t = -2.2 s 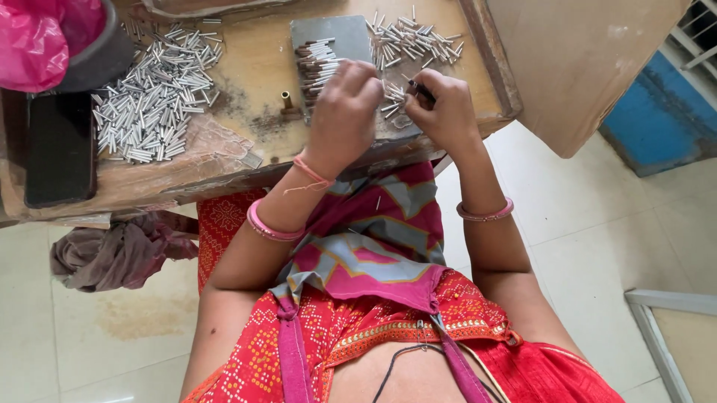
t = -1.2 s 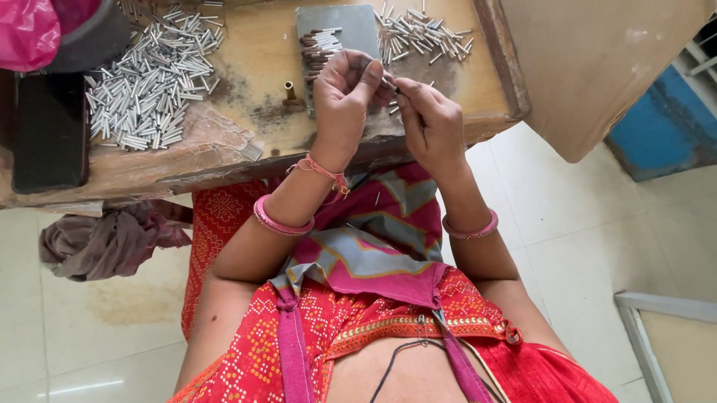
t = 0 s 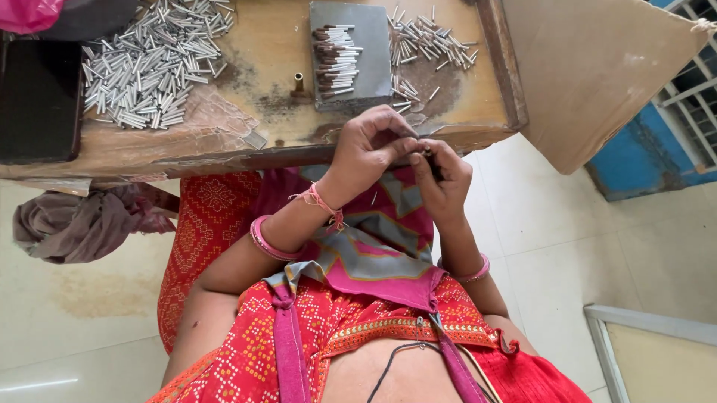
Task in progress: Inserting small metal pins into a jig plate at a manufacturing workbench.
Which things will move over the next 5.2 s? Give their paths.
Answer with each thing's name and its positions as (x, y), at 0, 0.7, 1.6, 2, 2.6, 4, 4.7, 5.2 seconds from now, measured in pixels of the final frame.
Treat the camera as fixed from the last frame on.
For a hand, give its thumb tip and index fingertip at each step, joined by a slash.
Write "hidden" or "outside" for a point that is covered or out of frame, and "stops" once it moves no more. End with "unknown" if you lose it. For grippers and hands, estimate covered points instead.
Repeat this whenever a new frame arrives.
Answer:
thin black hand tool with metal tip: (432, 165) (428, 184) (408, 208) (421, 168) (460, 119) (430, 183) (438, 182) (435, 186)
small silver metal pin: (419, 146) (405, 164) hidden hidden hidden hidden hidden hidden
small silver metal pin: hidden hidden hidden (403, 174) (430, 159) (402, 152) (411, 160) (412, 152)
left hand: (409, 140)/(404, 136) (403, 165)/(401, 156) (346, 96)/(344, 86) (393, 157)/(398, 146) (425, 163)/(424, 158) (400, 152)/(396, 148) (402, 157)/(403, 152) (407, 162)/(408, 154)
right hand: (416, 154)/(415, 148) (412, 173)/(413, 178) (373, 213)/(370, 207) (409, 182)/(410, 177) (459, 130)/(455, 99) (411, 166)/(410, 137) (412, 170)/(420, 170) (413, 175)/(416, 176)

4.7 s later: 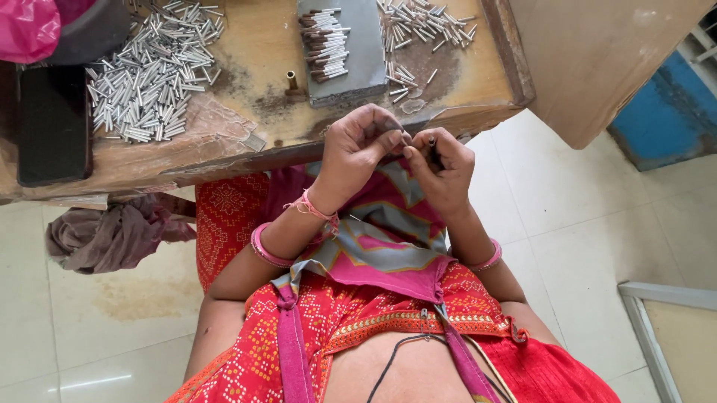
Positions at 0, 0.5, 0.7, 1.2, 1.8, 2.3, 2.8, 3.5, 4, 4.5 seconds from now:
thin black hand tool with metal tip: (435, 157) (432, 161) (432, 158) (431, 158) (447, 88) (436, 127) (433, 128) (422, 145) (436, 148) (432, 149)
small silver metal pin: hidden hidden hidden hidden hidden (413, 106) (401, 105) (395, 113) (411, 131) (409, 129)
left hand: (396, 135)/(396, 129) (402, 139)/(403, 132) (406, 143)/(399, 135) (405, 138)/(400, 134) (337, 71)/(320, 46) (397, 121)/(408, 99) (391, 104)/(391, 105) (395, 116)/(390, 112) (404, 133)/(408, 123) (404, 132)/(404, 123)
right hand: (408, 147)/(415, 147) (409, 152)/(412, 153) (411, 146)/(413, 148) (410, 146)/(414, 149) (442, 88)/(452, 83) (421, 118)/(412, 116) (426, 106)/(419, 92) (407, 129)/(402, 98) (413, 138)/(419, 134) (411, 138)/(417, 138)

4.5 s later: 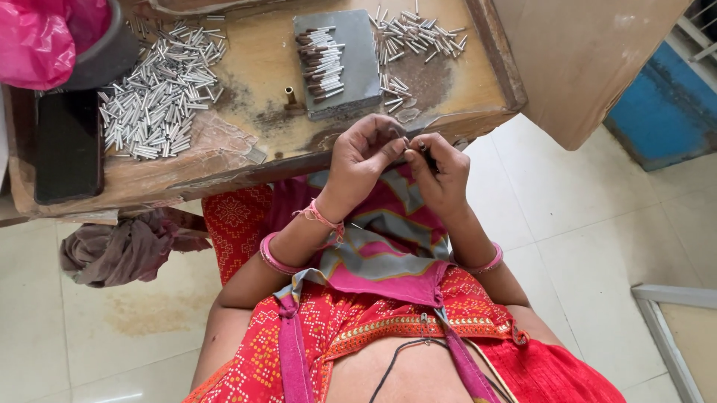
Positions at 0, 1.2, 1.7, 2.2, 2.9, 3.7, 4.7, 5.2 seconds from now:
thin black hand tool with metal tip: (429, 159) (404, 93) (433, 79) (429, 107) (426, 140) (429, 154) (437, 159) (441, 159)
small silver metal pin: (406, 141) (339, 99) hidden hidden hidden hidden hidden hidden
small silver metal pin: hidden hidden hidden (409, 86) (398, 103) (407, 128) (418, 145) (412, 133)
left hand: (400, 143)/(400, 135) (342, 100)/(335, 91) (400, 99)/(397, 73) (410, 88)/(406, 81) (388, 92)/(386, 90) (401, 123)/(400, 118) (411, 143)/(405, 137) (406, 135)/(406, 128)
right hand: (408, 149)/(414, 149) (397, 93)/(405, 83) (417, 78)/(419, 83) (422, 87)/(418, 92) (415, 114)/(408, 94) (412, 138)/(406, 107) (417, 149)/(417, 142) (419, 147)/(424, 148)

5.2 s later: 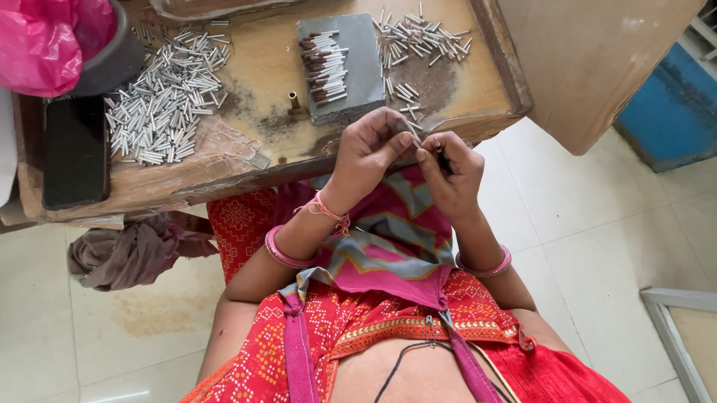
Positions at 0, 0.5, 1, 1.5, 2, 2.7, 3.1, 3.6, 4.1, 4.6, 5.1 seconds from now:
thin black hand tool with metal tip: (443, 161) (441, 163) (432, 153) (433, 83) (448, 93) (438, 136) (432, 160) (445, 163) (446, 141) (424, 81) (456, 93)
small silver metal pin: hidden hidden hidden hidden (426, 84) (411, 119) (409, 136) (419, 144) (415, 133) hidden hidden
left hand: (408, 137)/(408, 129) (414, 149)/(409, 140) (403, 144)/(399, 135) (331, 92)/(327, 80) (406, 103)/(423, 81) (401, 109)/(399, 108) (403, 131)/(401, 127) (410, 141)/(410, 134) (412, 144)/(409, 135) (329, 68)/(329, 57) (433, 143)/(425, 143)
right hand: (421, 149)/(426, 150) (421, 153)/(424, 150) (417, 141)/(419, 139) (423, 84)/(432, 82) (433, 89)/(425, 95) (423, 133)/(418, 109) (417, 146)/(411, 121) (423, 152)/(427, 153) (432, 129)/(428, 136) (411, 78)/(422, 74) (444, 103)/(439, 86)

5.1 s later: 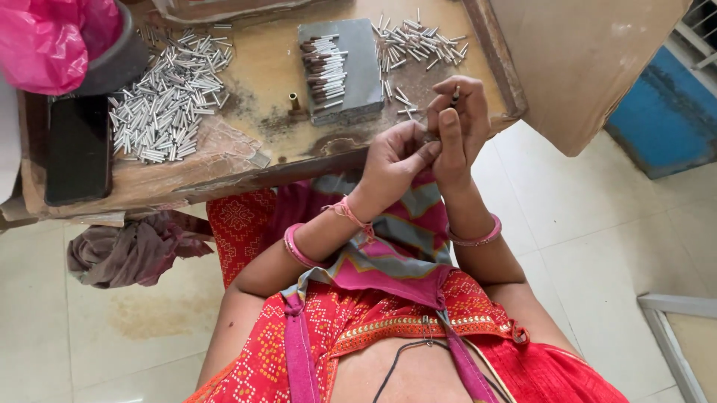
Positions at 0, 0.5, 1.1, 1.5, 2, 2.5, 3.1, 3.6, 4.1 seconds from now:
thin black hand tool with metal tip: (455, 98) (448, 122) (441, 147) (437, 161) (439, 157) (410, 99) (439, 97) hidden hidden
small silver metal pin: (432, 137) (399, 119) (396, 130) (405, 143) (413, 149) hidden hidden hidden hidden
small silver metal pin: hidden hidden hidden hidden hidden hidden (412, 94) (401, 106) (405, 123)
left hand: (433, 148)/(425, 147) (392, 111)/(389, 112) (394, 131)/(395, 126) (398, 139)/(398, 132) (408, 150)/(406, 139) (323, 70)/(327, 65) (395, 109)/(410, 79) (390, 98)/(395, 96) (401, 124)/(401, 120)
right hand: (444, 108)/(439, 92) (411, 130)/(403, 107) (413, 147)/(405, 127) (413, 151)/(419, 152) (420, 147)/(420, 151) (402, 100)/(410, 96) (428, 99)/(417, 103) (430, 107)/(421, 93) (409, 133)/(409, 98)

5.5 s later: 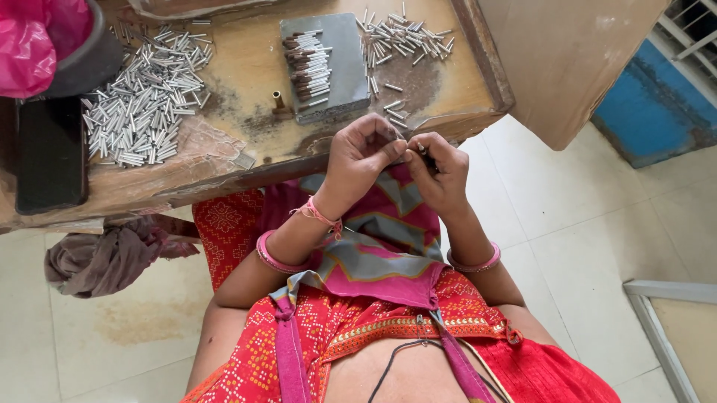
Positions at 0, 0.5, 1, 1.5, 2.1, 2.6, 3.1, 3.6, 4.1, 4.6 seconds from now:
thin black hand tool with metal tip: (427, 160) (419, 140) (412, 91) (435, 105) hidden hidden (425, 160) (420, 161) (404, 102) (436, 128)
small silver metal pin: hidden hidden hidden (404, 101) (379, 116) (380, 131) (398, 141) (397, 150) hidden hidden
left hand: (402, 145)/(394, 140) (380, 139)/(374, 133) (316, 83)/(311, 73) (384, 114)/(391, 100) (367, 106)/(366, 107) (379, 132)/(378, 123) (389, 141)/(389, 134) (394, 152)/(393, 141) (315, 100)/(310, 83) (395, 127)/(396, 122)
right hand: (408, 148)/(413, 148) (403, 131)/(405, 129) (402, 88)/(408, 82) (423, 96)/(413, 95) (392, 131)/(382, 109) (389, 143)/(385, 111) (401, 150)/(408, 148) (400, 152)/(404, 151) (404, 101)/(408, 99) (410, 121)/(418, 117)

